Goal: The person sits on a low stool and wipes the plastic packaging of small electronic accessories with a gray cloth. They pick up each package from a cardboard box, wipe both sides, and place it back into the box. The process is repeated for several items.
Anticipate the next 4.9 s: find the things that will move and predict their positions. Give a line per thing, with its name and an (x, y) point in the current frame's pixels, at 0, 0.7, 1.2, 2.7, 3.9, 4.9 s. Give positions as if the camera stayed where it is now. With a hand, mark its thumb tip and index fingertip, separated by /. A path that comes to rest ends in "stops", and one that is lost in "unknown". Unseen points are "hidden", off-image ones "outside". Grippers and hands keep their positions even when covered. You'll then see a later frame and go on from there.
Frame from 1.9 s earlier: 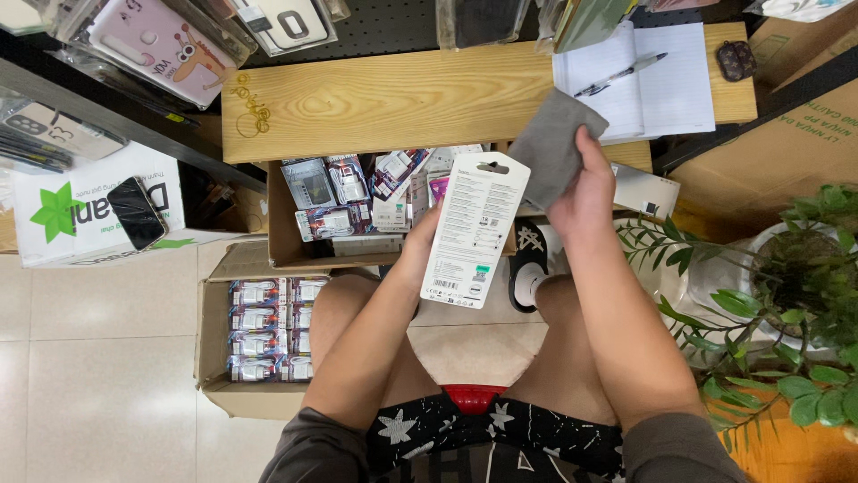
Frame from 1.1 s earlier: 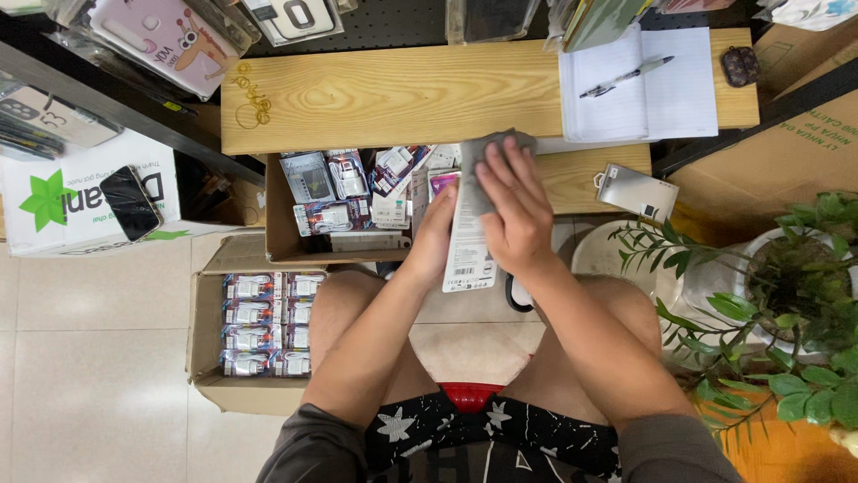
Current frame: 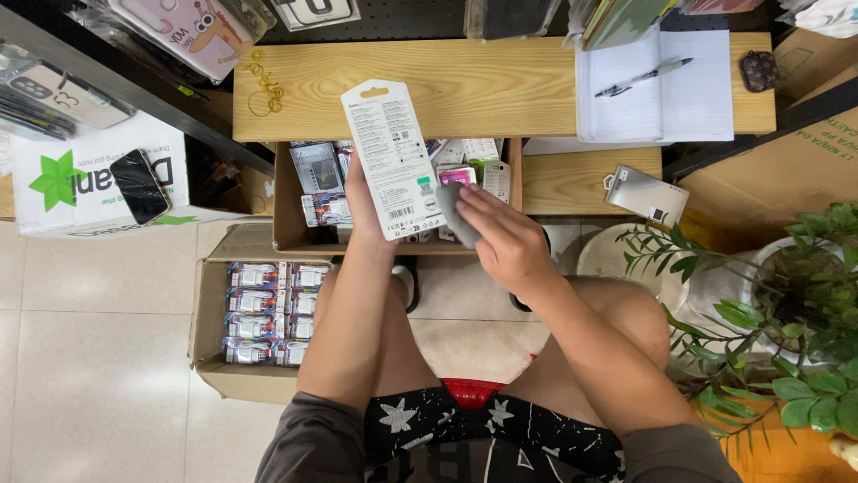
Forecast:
gray cloth: (456, 212) (462, 219) (467, 221) (473, 201) (517, 171) (502, 154)
white charger in blister pack: (391, 160) (376, 158) (428, 164) (453, 189) (485, 194) (478, 222)
left hand: (366, 138)/(402, 129) (337, 144)/(370, 125) (410, 152)/(393, 136) (444, 168)/(457, 123) (465, 182)/(489, 141) (477, 187)/(492, 159)
right hand: (479, 220)/(453, 206) (477, 217)/(468, 196) (470, 212)/(464, 203) (463, 223)/(459, 203) (534, 170)/(526, 161) (488, 193)/(484, 165)

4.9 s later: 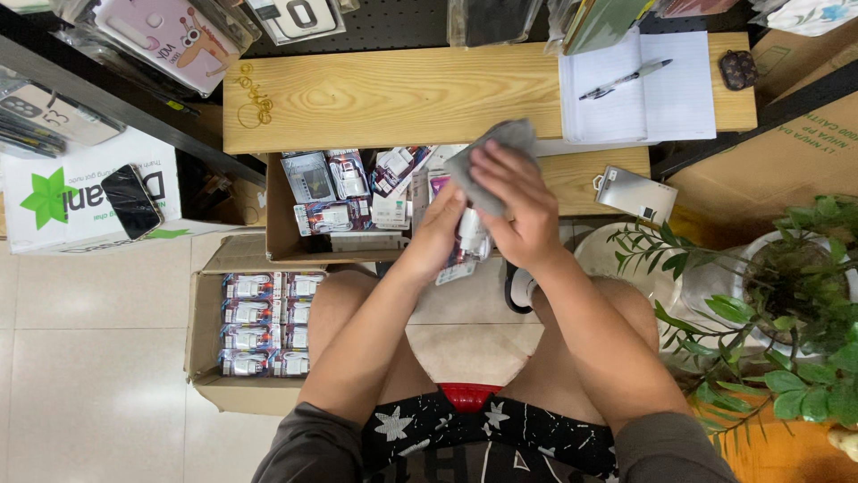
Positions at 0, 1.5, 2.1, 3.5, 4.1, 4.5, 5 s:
gray cloth: (488, 158) (515, 178) (506, 180) (547, 259) (556, 253) (561, 251) (551, 251)
white charger in blister pack: (468, 225) (402, 191) (404, 195) (248, 364) (288, 365) stops
left hand: (465, 191)/(480, 163) (355, 167)/(427, 154) (363, 157)/(391, 153) (246, 357)/(213, 380) (296, 340)/(272, 341) (297, 344)/(295, 343) (306, 351)/(281, 336)
right hand: (476, 197)/(471, 170) (532, 152)/(525, 155) (520, 153)/(513, 156) (555, 235)/(548, 213) (563, 229)/(564, 211) (570, 224)/(572, 215) (562, 223)/(562, 213)

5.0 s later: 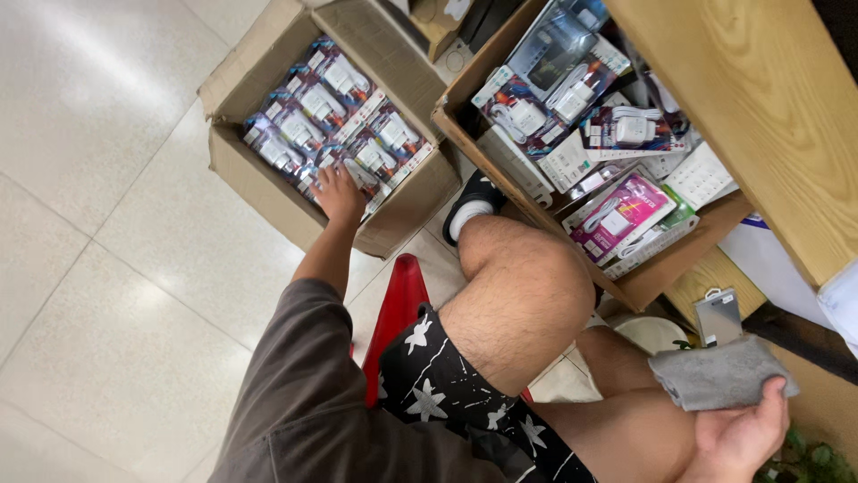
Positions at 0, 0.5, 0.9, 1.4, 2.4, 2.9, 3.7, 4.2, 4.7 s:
gray cloth: (721, 374) (741, 378) (766, 389) (744, 304) (638, 432) (529, 350) (516, 312) (521, 315) (527, 321)
white charger in blister pack: (316, 184) (331, 196) stops
left hand: (353, 197)/(338, 161) (435, 210)/(433, 187) (773, 418)/(784, 361) (751, 289)/(745, 259) (630, 396)/(626, 380) (468, 308)/(465, 290) (469, 290)/(476, 248) (465, 285)/(477, 255) (499, 283)/(496, 273)
right hand: (778, 379)/(767, 358) (791, 395)/(781, 376) (788, 384)/(812, 356) (785, 324)/(804, 298) (646, 451)/(684, 428) (550, 395)/(557, 345) (543, 361)/(554, 341) (560, 363)/(560, 351) (564, 348)/(562, 344)

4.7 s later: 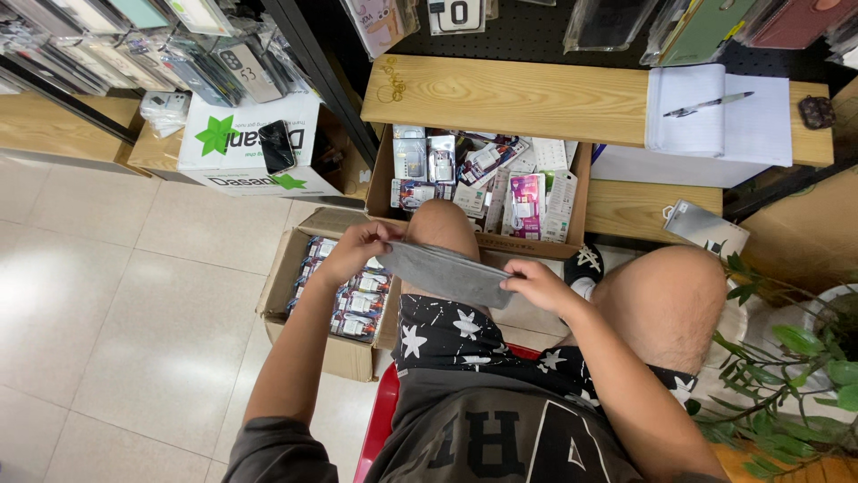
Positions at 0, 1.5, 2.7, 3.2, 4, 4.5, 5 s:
gray cloth: (448, 272) (513, 260) (524, 320) (534, 281) (625, 232) (613, 236) (610, 235)
white charger in blister pack: (491, 158) (491, 158) (491, 158) (491, 158) (491, 158) (482, 167) (468, 168)
left hand: (395, 248)/(393, 245) (480, 249)/(471, 244) (517, 301)/(530, 287) (497, 271)/(504, 256) (430, 196)/(434, 191) (463, 182)/(463, 195) (447, 187)/(442, 188)
right hand: (502, 285)/(504, 286) (552, 255)/(566, 223) (507, 319)/(512, 288) (573, 279)/(588, 258) (661, 199)/(631, 204) (642, 212)/(618, 218) (638, 211)/(622, 214)

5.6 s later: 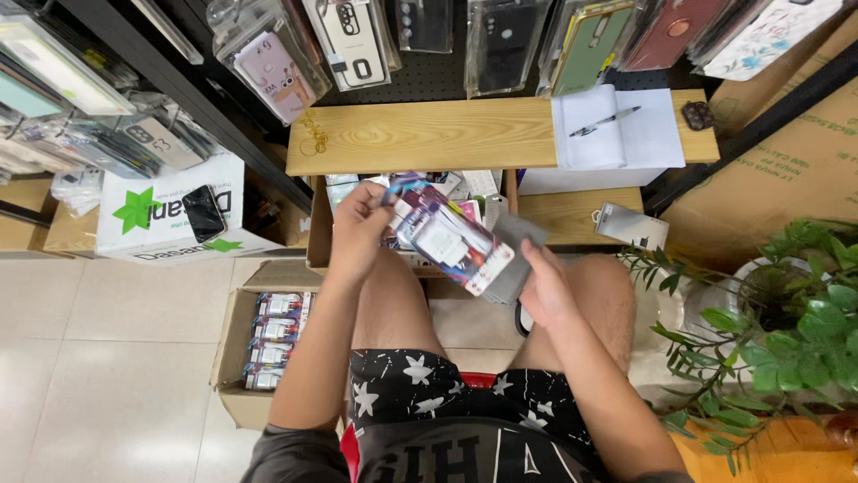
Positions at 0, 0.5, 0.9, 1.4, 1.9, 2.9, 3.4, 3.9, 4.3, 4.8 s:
gray cloth: (513, 258) (508, 331) (518, 326) (491, 361) (510, 318) (494, 366) (452, 385) (449, 382) (440, 401) (473, 359)
white charger in blister pack: (448, 236) (455, 308) (462, 336) (432, 332) (470, 361) (392, 300) (416, 293) (409, 294) (419, 298) (396, 313)
left hand: (392, 211)/(394, 203) (454, 314)/(457, 292) (464, 355)/(468, 328) (432, 343)/(435, 327) (474, 383)/(472, 347) (396, 311)/(402, 283) (385, 309)/(442, 284) (380, 319)/(432, 283) (393, 326)/(441, 292) (358, 320)/(410, 280)
right hand: (523, 244)/(516, 234) (500, 318)/(500, 305) (514, 301)/(518, 292) (486, 343)/(487, 338) (499, 302)/(515, 297) (491, 350)/(501, 344) (425, 402)/(419, 387) (445, 402)/(430, 382) (435, 427)/(420, 401) (493, 356)/(486, 331)

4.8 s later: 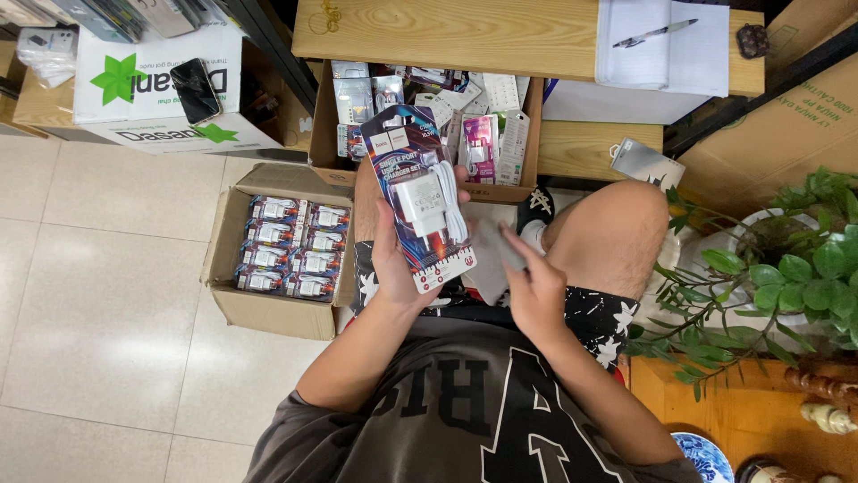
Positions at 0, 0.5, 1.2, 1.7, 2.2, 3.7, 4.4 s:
gray cloth: (488, 259) (493, 221) (463, 274) (481, 248) (452, 288) (476, 266) (470, 290)
white charger in blister pack: (418, 199) (467, 219) (428, 184) (458, 188) (440, 203) (404, 211) (465, 214)
left hand: (380, 198)/(438, 163) (439, 232)/(473, 205) (403, 205)/(417, 165) (469, 240)/(452, 185) (424, 224)/(429, 181) (363, 212)/(414, 172) (436, 252)/(457, 196)
right hand: (509, 258)/(506, 232) (477, 254)/(472, 232) (457, 293)/(444, 277) (482, 245)/(490, 224) (449, 281)/(445, 273) (476, 271)/(466, 261) (470, 277)/(461, 258)

